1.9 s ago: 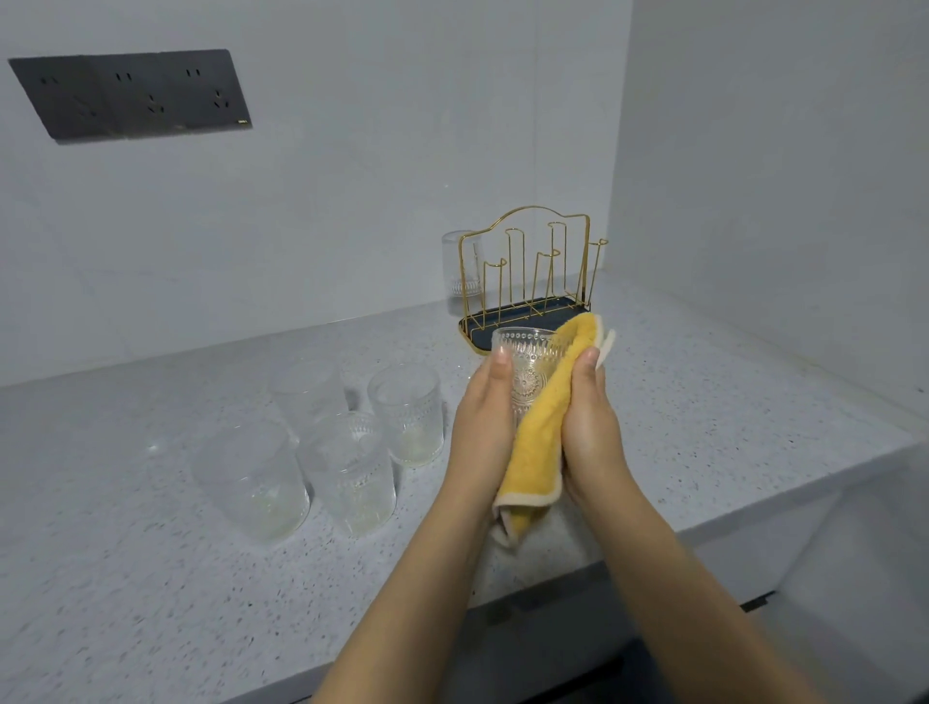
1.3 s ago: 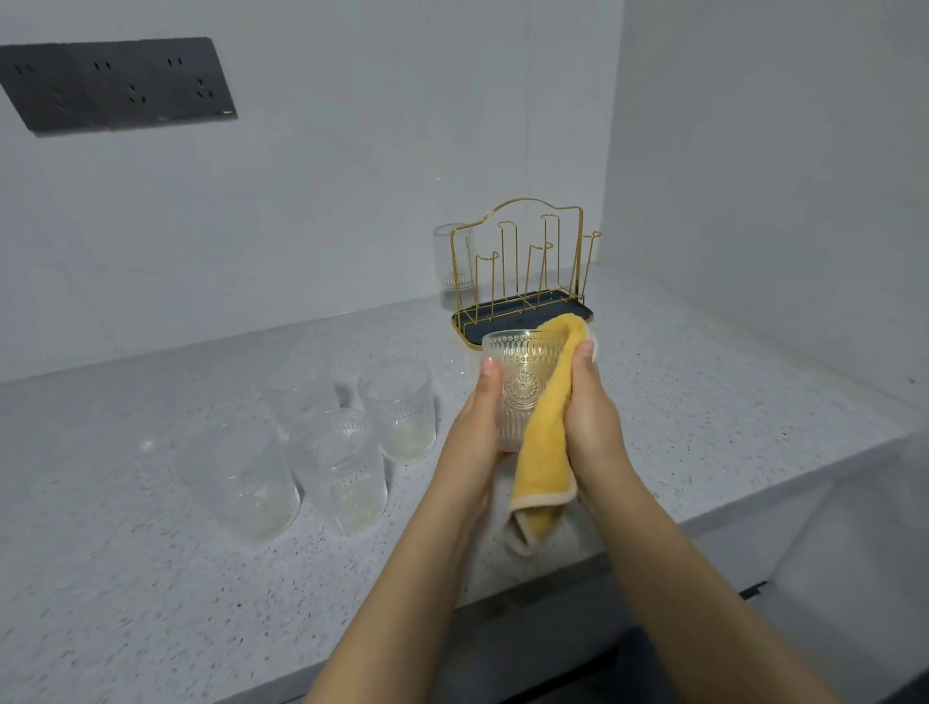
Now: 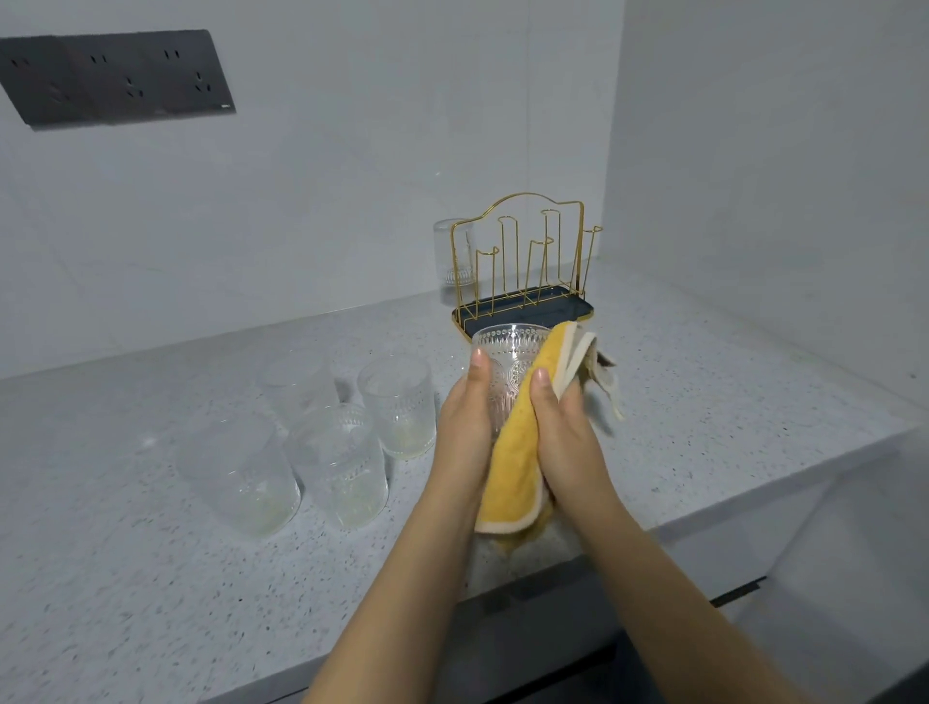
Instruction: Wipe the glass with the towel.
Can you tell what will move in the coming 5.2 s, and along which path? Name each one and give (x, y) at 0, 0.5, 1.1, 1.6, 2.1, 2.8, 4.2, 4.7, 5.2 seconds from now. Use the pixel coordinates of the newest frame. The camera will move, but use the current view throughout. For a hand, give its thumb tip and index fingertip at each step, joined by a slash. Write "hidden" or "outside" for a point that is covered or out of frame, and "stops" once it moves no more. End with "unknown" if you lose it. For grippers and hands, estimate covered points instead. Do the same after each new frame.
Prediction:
clear embossed drinking glass: (509, 377) (504, 380) (510, 415) (528, 405) (519, 413) (532, 419) (536, 425) (539, 419) (539, 416)
yellow towel: (521, 435) (537, 429) (564, 443) (569, 441) (533, 447) (524, 463) (550, 474) (551, 467) (551, 461)
left hand: (482, 346)/(515, 370) (494, 348)/(509, 355) (520, 367)/(536, 389) (502, 345)/(517, 371) (492, 367)/(505, 392) (516, 361)/(526, 396) (516, 354)/(545, 391) (530, 355)/(539, 386) (534, 351)/(543, 396)
right hand: (538, 366)/(544, 341) (557, 335)/(543, 327) (539, 411)/(535, 404) (545, 433)/(533, 405) (522, 449)/(491, 427) (507, 486)/(492, 450) (550, 493)/(525, 469) (552, 485)/(538, 466) (545, 474)/(525, 454)

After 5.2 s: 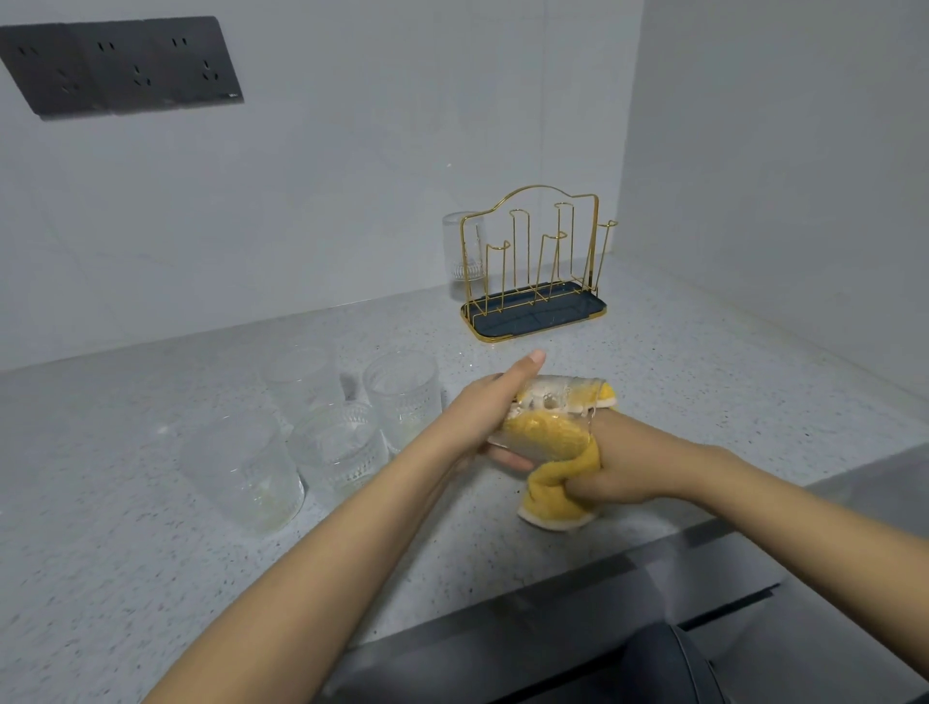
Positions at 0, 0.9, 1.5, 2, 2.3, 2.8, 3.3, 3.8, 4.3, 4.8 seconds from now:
clear embossed drinking glass: (549, 418) (551, 410) (547, 404) (555, 403) (541, 410) (537, 457) (519, 409) (535, 395) (539, 378) (534, 382)
yellow towel: (560, 464) (580, 474) (570, 465) (584, 464) (565, 455) (604, 465) (605, 386) (578, 430) (593, 430) (589, 428)
left hand: (545, 350)/(553, 397) (531, 354)/(545, 356) (522, 361)/(531, 369) (516, 367)/(535, 354) (516, 361)/(539, 393) (571, 434)/(582, 423) (528, 365)/(544, 367) (541, 354)/(523, 376) (538, 336)/(522, 365) (542, 340)/(516, 362)
right hand: (554, 479)/(533, 458) (530, 450)/(519, 426) (540, 447)/(511, 411) (554, 445)/(527, 407) (530, 471)/(506, 425) (555, 466)/(545, 431) (609, 363)/(593, 363) (600, 375)/(564, 378) (636, 352)/(581, 356) (640, 351)/(583, 356)

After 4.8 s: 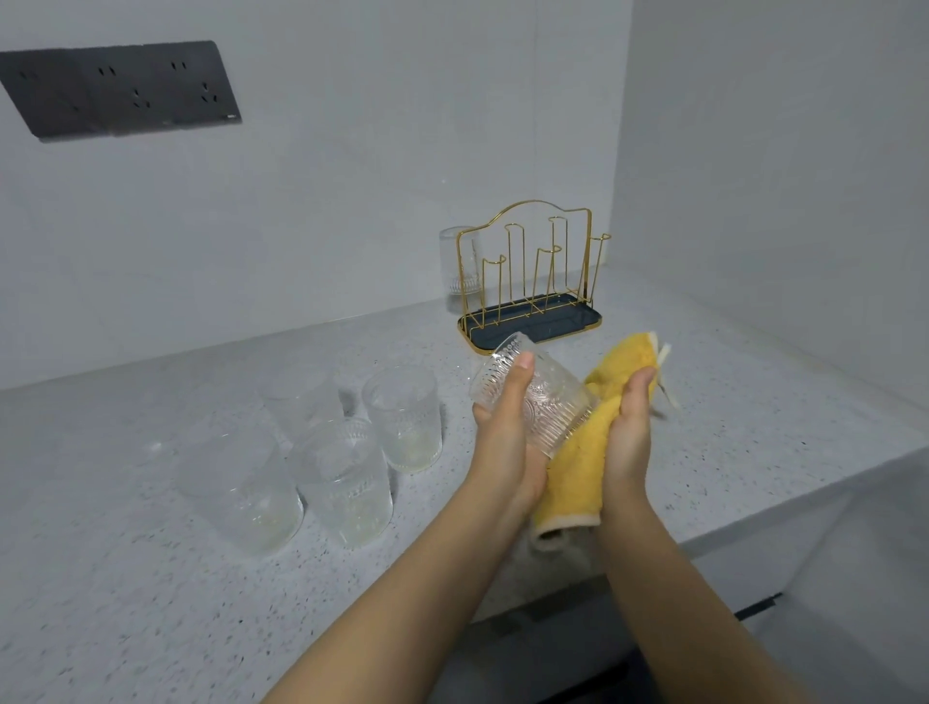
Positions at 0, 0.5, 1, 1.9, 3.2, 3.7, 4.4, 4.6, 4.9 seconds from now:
clear embossed drinking glass: (534, 395) (540, 389) (533, 403) (540, 455) (554, 391) (558, 395) (556, 394) (557, 396) (558, 382)
yellow towel: (589, 440) (577, 457) (568, 456) (592, 473) (584, 416) (586, 419) (584, 418) (592, 416) (587, 408)
left hand: (541, 353)/(515, 375) (542, 353)/(523, 369) (544, 371)/(506, 385) (552, 379)/(585, 417) (547, 371)/(546, 389) (553, 380)/(542, 375) (530, 366)/(562, 393) (565, 382)/(552, 391) (531, 362)/(552, 374)
right hand: (638, 362)/(582, 369) (616, 381)/(552, 389) (607, 381)/(573, 387) (568, 353)/(576, 413) (618, 314)/(617, 374) (618, 313)/(619, 375) (602, 313)/(608, 372) (620, 312)/(624, 372) (615, 309)/(615, 366)

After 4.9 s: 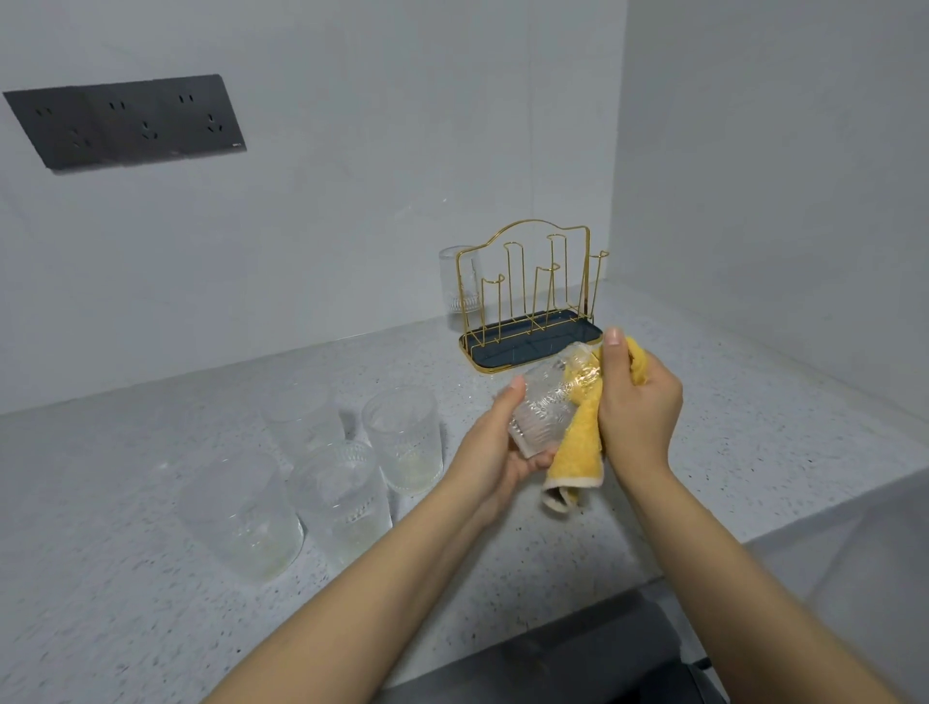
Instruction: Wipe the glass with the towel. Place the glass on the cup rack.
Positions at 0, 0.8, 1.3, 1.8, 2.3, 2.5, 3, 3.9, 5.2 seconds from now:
clear embossed drinking glass: (556, 401) (484, 240) (496, 295) (496, 311) stops
yellow towel: (584, 428) (559, 362) (556, 371) (555, 379) (535, 401) (526, 435) (515, 472) (510, 511) (503, 521)
clear embossed drinking glass: (404, 437) (404, 437) (404, 437) (404, 437) (404, 437) (404, 437) (421, 433) (468, 446) (475, 457)
left hand: (528, 382)/(550, 393) (491, 194)/(452, 176) (522, 263)/(496, 236) (525, 280)/(499, 255) (498, 327)/(462, 301) (472, 395)/(432, 360) (447, 442)/(431, 360) (489, 406)/(489, 405) (444, 404)/(447, 391)
right hand: (610, 329)/(611, 386) (599, 276)/(586, 327) (591, 294)/(583, 338) (587, 303)/(583, 346) (572, 313)/(571, 365) (561, 339)/(567, 394) (531, 389)/(512, 401) (520, 423)/(511, 375) (525, 430)/(523, 387)

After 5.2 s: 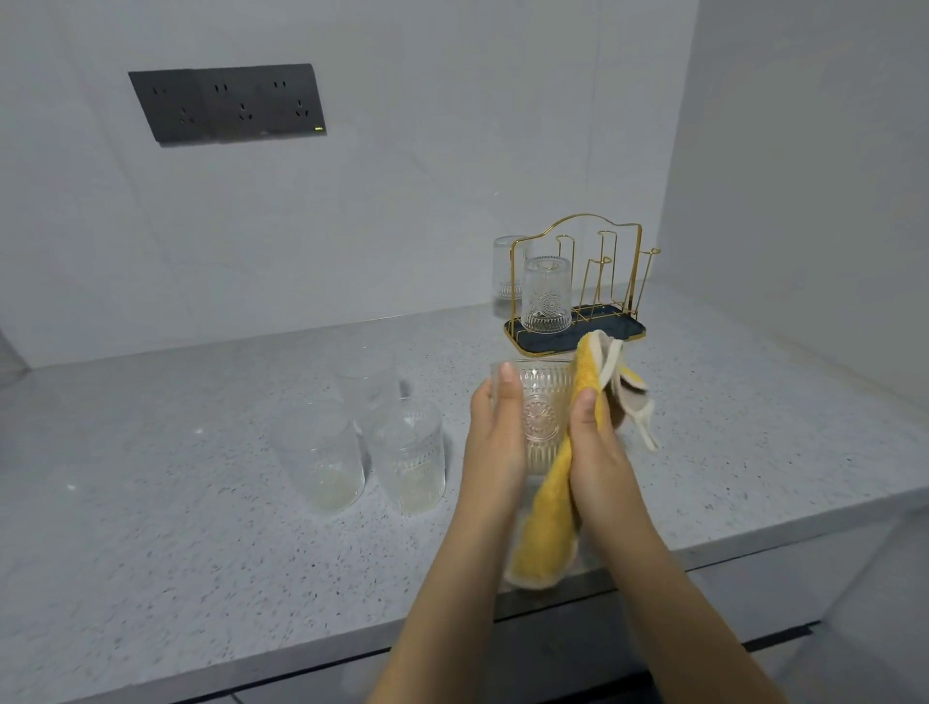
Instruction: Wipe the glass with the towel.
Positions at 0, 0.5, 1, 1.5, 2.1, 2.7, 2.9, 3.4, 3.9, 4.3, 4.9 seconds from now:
yellow towel: (559, 472) (562, 493) (561, 475) (582, 481) (569, 483) (578, 484) (620, 495) (649, 512) (593, 538) (615, 505) (614, 504)
clear embossed drinking glass: (536, 415) (523, 420) (530, 424) (533, 425) (533, 422) (545, 428) (543, 447) (583, 458) (566, 452) (567, 436) (562, 436)
left hand: (516, 363)/(509, 359) (502, 370)/(534, 386) (494, 362)/(504, 367) (522, 359)/(528, 378) (565, 375)/(535, 384) (573, 410)/(541, 399) (557, 420)/(563, 425) (564, 384)/(578, 421) (570, 400)/(557, 413) (547, 398)/(547, 380) (547, 399)/(547, 391)
right hand: (590, 390)/(581, 359) (571, 391)/(547, 379) (585, 378)/(581, 354) (588, 373)/(542, 385) (592, 380)/(570, 374) (609, 396)/(580, 372) (597, 397)/(562, 409) (603, 489)/(562, 444) (543, 514)/(524, 467) (576, 461)/(538, 427) (560, 478)/(534, 437)

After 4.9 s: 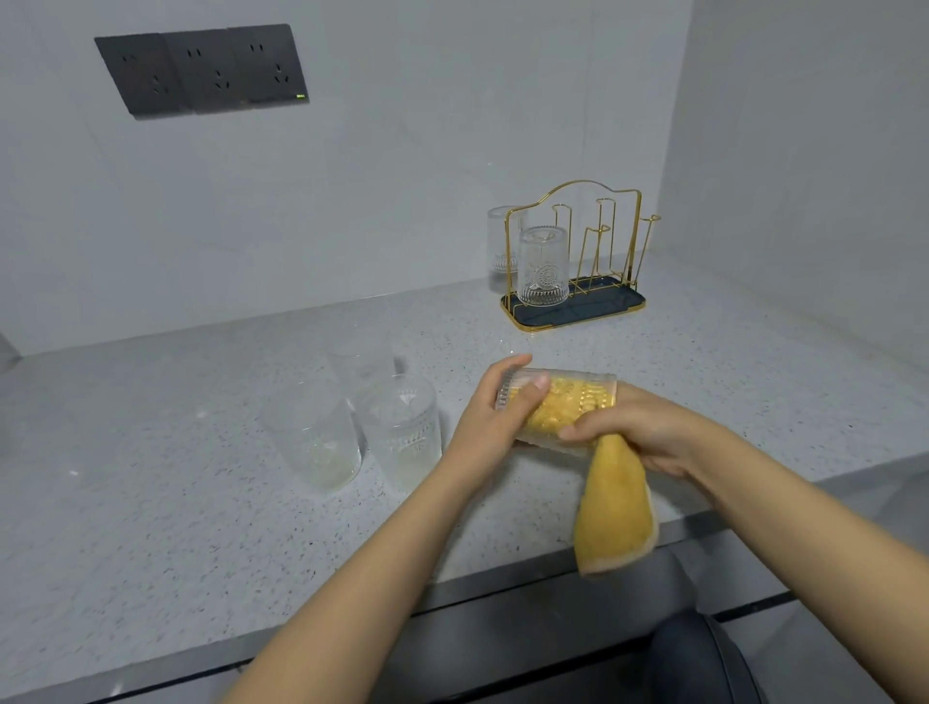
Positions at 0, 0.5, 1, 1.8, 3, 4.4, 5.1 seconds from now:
yellow towel: (611, 476) (614, 475) (623, 484) (610, 493) (622, 517) (666, 488) (611, 401)
clear embossed drinking glass: (559, 409) (554, 407) (558, 417) (553, 417) (563, 423) (571, 428) (524, 380)
left hand: (543, 372)/(543, 364) (529, 357)/(539, 377) (534, 367)/(555, 409) (533, 369)/(539, 383) (548, 365)/(563, 402) (567, 395)/(553, 376) (514, 338)/(540, 349)
right hand: (556, 451)/(530, 411) (543, 437)/(523, 402) (542, 458)/(522, 427) (536, 454)/(511, 420) (536, 484)/(507, 425) (574, 472)/(557, 452) (635, 324)/(598, 332)

